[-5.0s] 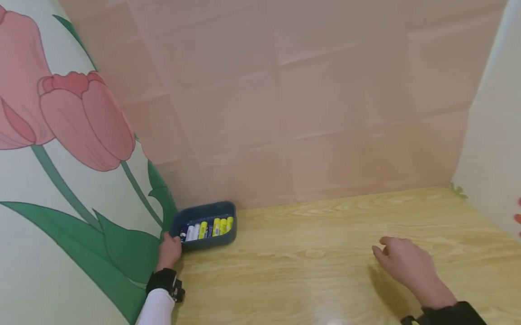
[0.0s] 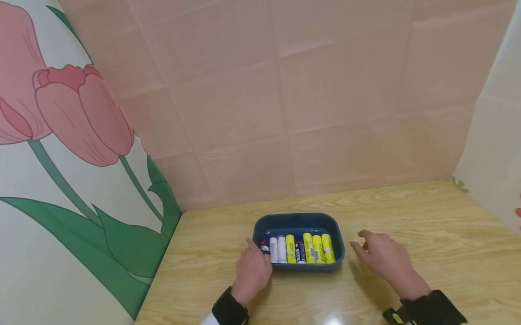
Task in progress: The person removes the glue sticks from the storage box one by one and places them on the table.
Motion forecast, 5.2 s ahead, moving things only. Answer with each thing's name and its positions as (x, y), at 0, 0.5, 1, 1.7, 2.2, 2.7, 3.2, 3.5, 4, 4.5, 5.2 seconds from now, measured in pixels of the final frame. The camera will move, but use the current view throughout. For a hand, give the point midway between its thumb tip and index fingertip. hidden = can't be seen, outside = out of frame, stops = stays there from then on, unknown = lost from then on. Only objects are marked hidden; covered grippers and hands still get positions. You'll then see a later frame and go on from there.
right hand: (370, 240) (361, 238) (355, 241) (354, 239) (354, 239) (353, 238) (353, 238) (353, 238) (353, 237) (343, 231) (338, 233)

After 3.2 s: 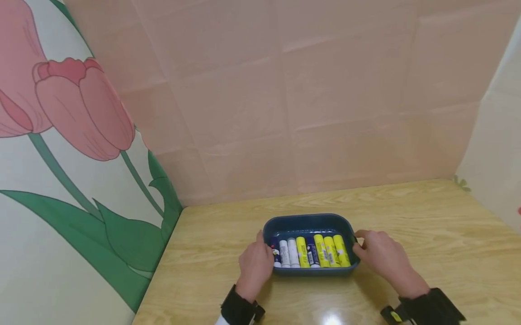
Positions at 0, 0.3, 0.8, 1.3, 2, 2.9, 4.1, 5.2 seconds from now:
right hand: (370, 242) (370, 242) (370, 241) (360, 235) (354, 237) (349, 240) (349, 244) (353, 230)

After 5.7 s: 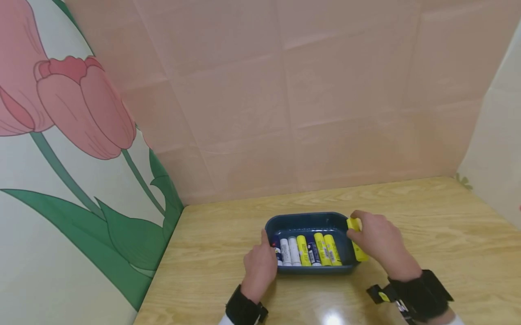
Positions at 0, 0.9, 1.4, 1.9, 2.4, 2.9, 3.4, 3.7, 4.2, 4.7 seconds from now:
yellow glue stick: (357, 240) (371, 239) (375, 241) stops
right hand: (364, 226) (377, 225) (382, 227) stops

